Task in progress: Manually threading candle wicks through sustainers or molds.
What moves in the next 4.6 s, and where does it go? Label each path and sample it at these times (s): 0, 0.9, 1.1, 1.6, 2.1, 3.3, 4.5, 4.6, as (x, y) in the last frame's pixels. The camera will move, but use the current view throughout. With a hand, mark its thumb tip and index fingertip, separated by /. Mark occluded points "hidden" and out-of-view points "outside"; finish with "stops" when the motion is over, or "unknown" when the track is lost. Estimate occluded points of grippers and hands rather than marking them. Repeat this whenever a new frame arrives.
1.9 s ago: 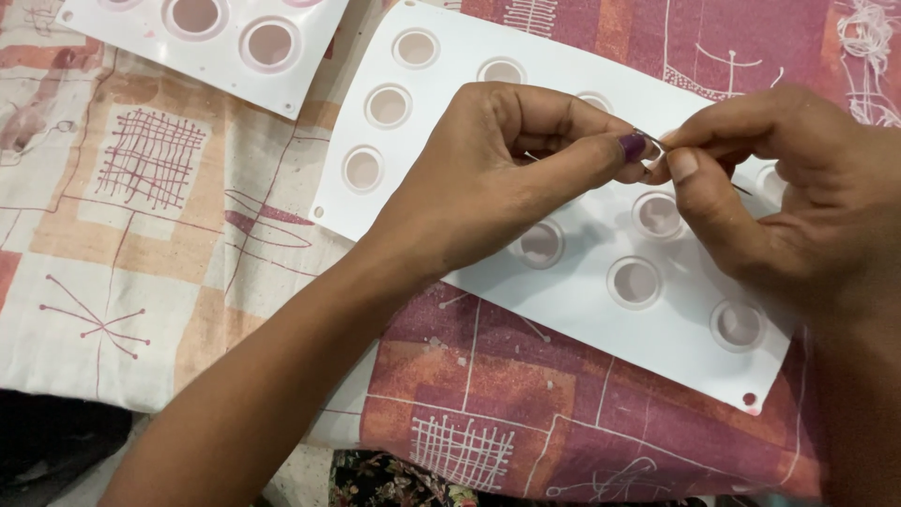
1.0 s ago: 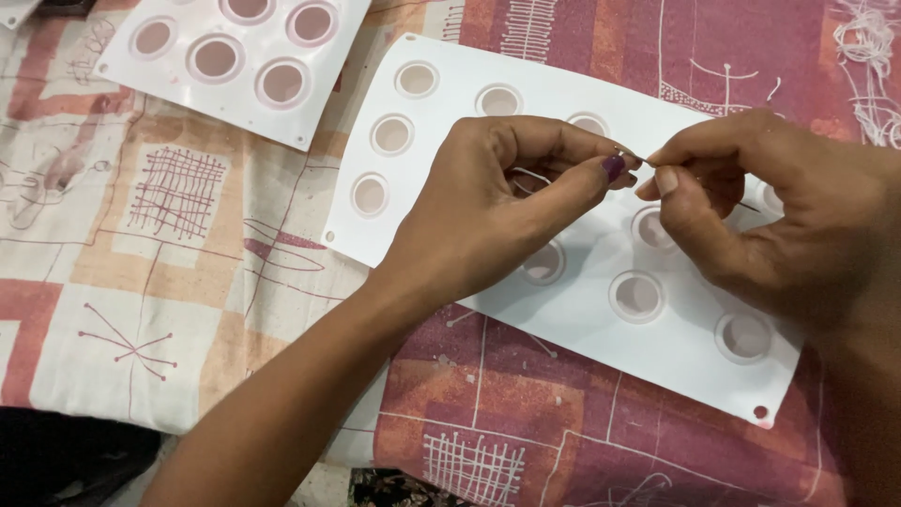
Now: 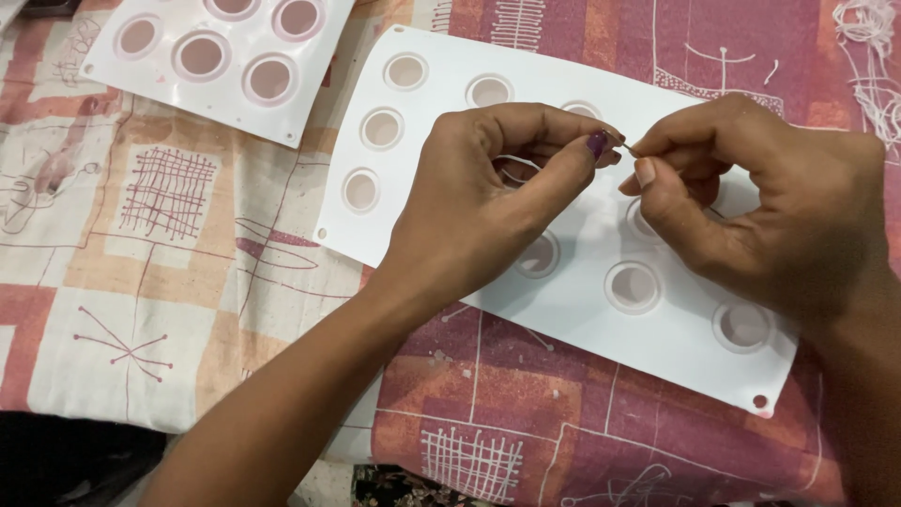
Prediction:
white silicone sphere mold: (560, 225) (560, 225) (560, 225) (560, 225) (560, 225) (560, 225) (560, 158) (564, 157)
metal needle: (633, 151) (628, 162) (628, 162) (632, 161) (662, 137) (649, 145) hidden hidden
short white wick string: (521, 161) (522, 162) (522, 162) (524, 180) (680, 111) (634, 150) hidden hidden
left hand: (594, 152)/(605, 137) (597, 155)/(605, 143) (598, 156)/(606, 150) (608, 161)/(620, 146) (599, 156)/(601, 115) (603, 163)/(601, 152) (611, 366)/(734, 248) (655, 305)/(710, 254)
right hand: (643, 161)/(651, 142) (636, 175)/(656, 162) (637, 172)/(658, 160) (637, 175)/(656, 165) (665, 147)/(691, 141) (649, 162)/(677, 149) unknown

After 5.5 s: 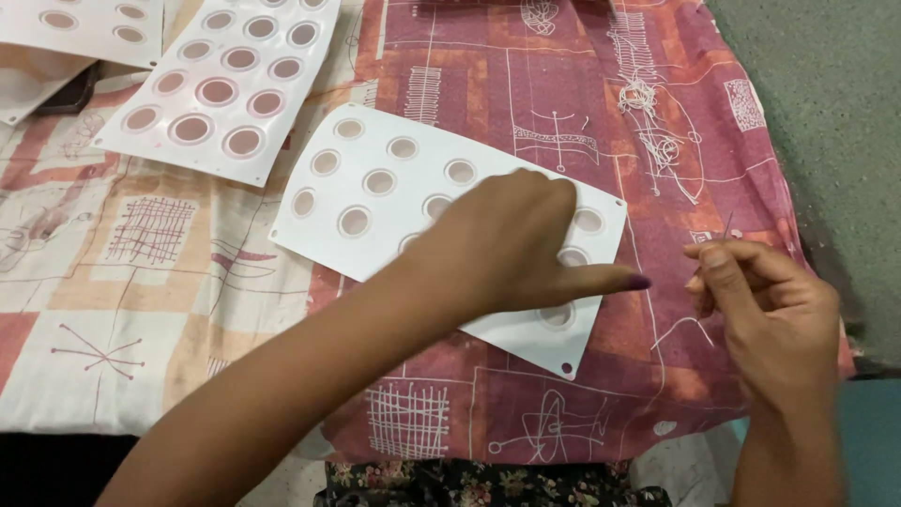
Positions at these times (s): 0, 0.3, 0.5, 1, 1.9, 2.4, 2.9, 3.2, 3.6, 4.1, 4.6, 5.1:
white silicone sphere mold: (439, 208) (430, 206) (398, 203) (398, 214) (411, 229) (424, 222) (429, 223) (451, 213) (456, 213) stops
metal needle: (728, 228) (683, 222) (652, 218) (573, 208) (561, 214) hidden hidden hidden hidden hidden (537, 167) (512, 123)
short white wick string: (684, 324) (720, 326) (721, 322) hidden hidden (646, 255) (630, 256) (621, 256) (627, 257) (631, 257) (582, 235) (583, 243)
left hand: (631, 295)/(539, 251) (599, 239)/(594, 218) (531, 171)/(534, 156) (500, 180)/(517, 166) (508, 204)/(521, 170) (525, 209)/(537, 166) (537, 218)/(547, 174) (544, 235)/(565, 181) stops
right hand: (704, 257)/(691, 253) (731, 254)/(723, 250) (716, 256)/(718, 242) (597, 227)/(602, 209) (576, 232)/(587, 225) (582, 228)/(596, 220) (627, 212)/(642, 202) (543, 139)/(563, 125) (558, 193)/(582, 190) (568, 196)/(577, 201) (520, 154)/(541, 168) (497, 101)/(514, 128)

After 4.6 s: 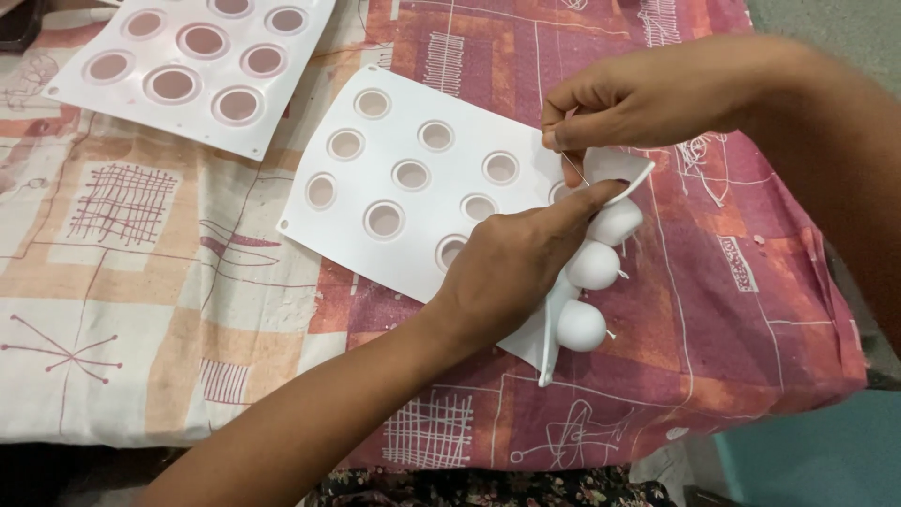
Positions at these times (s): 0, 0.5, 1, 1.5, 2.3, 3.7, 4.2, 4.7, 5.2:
white silicone sphere mold: (476, 207) (476, 207) (473, 211) (471, 212) (471, 210) (508, 195) (520, 201) stops
metal needle: (566, 159) (549, 108) hidden hidden hidden hidden hidden hidden hidden
short white wick string: (628, 239) (642, 251) (667, 230) (667, 230) (680, 217) hidden hidden hidden hidden
short white wick string: hidden hidden hidden hidden hidden hidden hidden (702, 84) (598, 132)
left hand: (584, 233)/(613, 178) (585, 236)/(612, 181) (592, 240)/(618, 183) (596, 243)/(614, 192) (595, 216)/(593, 201) (600, 274)/(577, 172) (663, 114)/(654, 98) (644, 111)/(673, 92) (596, 133)/(603, 130)
right hand: (551, 143)/(569, 160) (537, 81)/(549, 114) outside/(710, 32) (648, 247)/(645, 200) (648, 249)/(652, 202) (758, 97)/(766, 85) (697, 131)/(701, 122) (726, 85)/(734, 79) (610, 146)/(617, 108)

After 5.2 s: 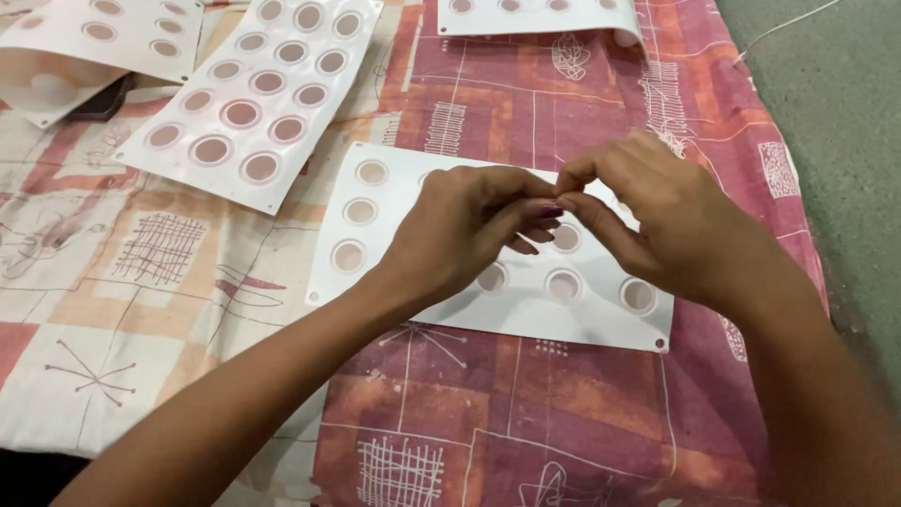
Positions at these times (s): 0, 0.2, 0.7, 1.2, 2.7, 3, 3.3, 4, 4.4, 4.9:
metal needle: hidden hidden (560, 196) (515, 226) (513, 236) (512, 238) (509, 236) (509, 239) stops
short white wick string: (555, 201) (514, 204) (433, 235) (439, 232) (440, 240) (440, 241) (440, 241) (440, 242) (441, 241) (446, 247)
left hand: (549, 205)/(560, 199) (494, 214)/(514, 201) (466, 204)/(491, 205) (475, 212)/(496, 211) (478, 218)/(493, 225) (478, 218)/(493, 226) (479, 218)/(492, 228) (480, 223)/(493, 226) (480, 219)/(495, 227) (486, 227)/(502, 234)
right hand: (569, 213)/(572, 180) (532, 212)/(532, 183) (635, 209)/(604, 220) (524, 250)/(525, 239) (518, 264)/(526, 250) (519, 266)/(521, 252) (514, 265)/(520, 251) (513, 267)/(518, 255) (514, 271)/(518, 263) (515, 275)/(520, 274)

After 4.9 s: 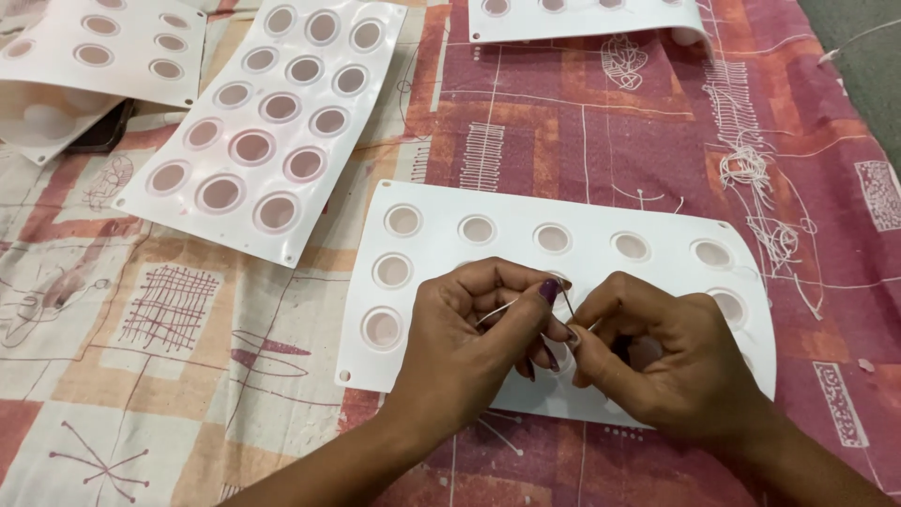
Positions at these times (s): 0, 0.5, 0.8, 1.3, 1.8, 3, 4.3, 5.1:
white silicone sphere mold: (577, 270) (577, 270) (577, 270) (577, 270) (577, 270) (577, 270) (577, 270) (571, 296)
metal needle: (569, 303) (572, 303) (575, 303) (575, 301) (587, 289) (580, 296) (576, 293) hidden
short white wick string: (494, 311) (496, 310) (495, 316) (495, 312) (543, 264) (601, 281) (557, 275) (564, 421)
left hand: (543, 291)/(560, 296) (544, 293)/(560, 294) (544, 294)/(565, 292) (542, 289)/(562, 289) (539, 290)/(532, 238) (549, 307)/(547, 288) (542, 297)/(534, 280) (546, 399)/(571, 312)
right hand: (576, 341)/(580, 338) (577, 339)/(593, 346) (579, 336)/(592, 343) (579, 335)/(594, 343) (585, 327)/(596, 330) (582, 328)/(599, 323) (586, 322)/(592, 317) (759, 254)/(788, 184)

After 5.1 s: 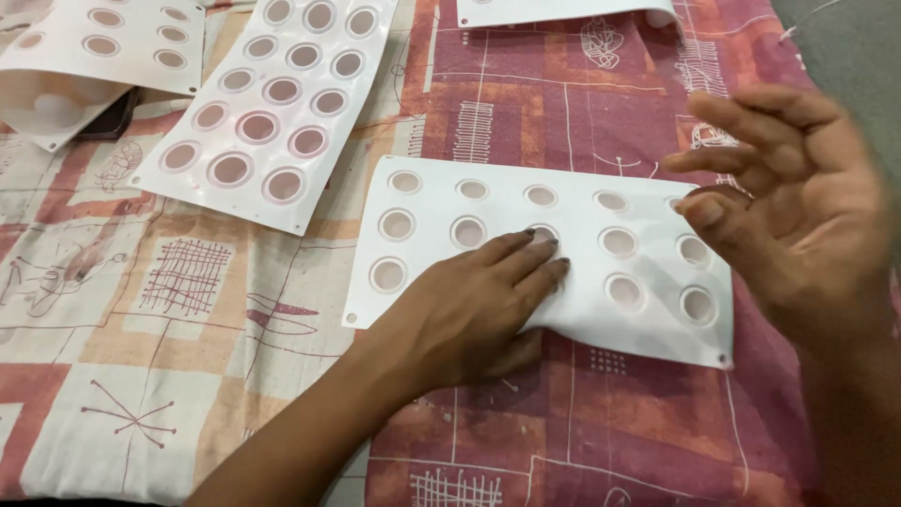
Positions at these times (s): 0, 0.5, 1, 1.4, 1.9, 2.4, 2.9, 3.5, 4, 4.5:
white silicone sphere mold: (556, 246) (540, 211) (531, 217) (538, 240) (548, 253) (536, 263) (538, 256) (554, 257) (533, 279) (526, 279)
metal needle: hidden hidden (549, 289) (531, 282) hidden hidden hidden (611, 157) (590, 264) hidden
short white wick string: (552, 348) (558, 435) (572, 398) (557, 378) (539, 369) (531, 395) (557, 311) (590, 216) (561, 258) (534, 296)
left hand: (535, 337)/(556, 257) (513, 220)/(526, 210) (500, 222)/(518, 205) (502, 249)/(530, 220) (520, 264)/(545, 236) (549, 284)/(559, 271) (548, 280)/(557, 265) (547, 288)/(567, 281) (516, 316)/(503, 329) (535, 327)/(534, 332)
right hand: (713, 181)/(735, 121) (588, 369)/(574, 343) (557, 321)/(542, 312) (537, 308)/(525, 309) (545, 314)/(531, 309) (571, 257)/(574, 259) (553, 184)/(552, 219) (620, 116)/(600, 144) (553, 274)/(559, 280) (547, 312)/(553, 309)

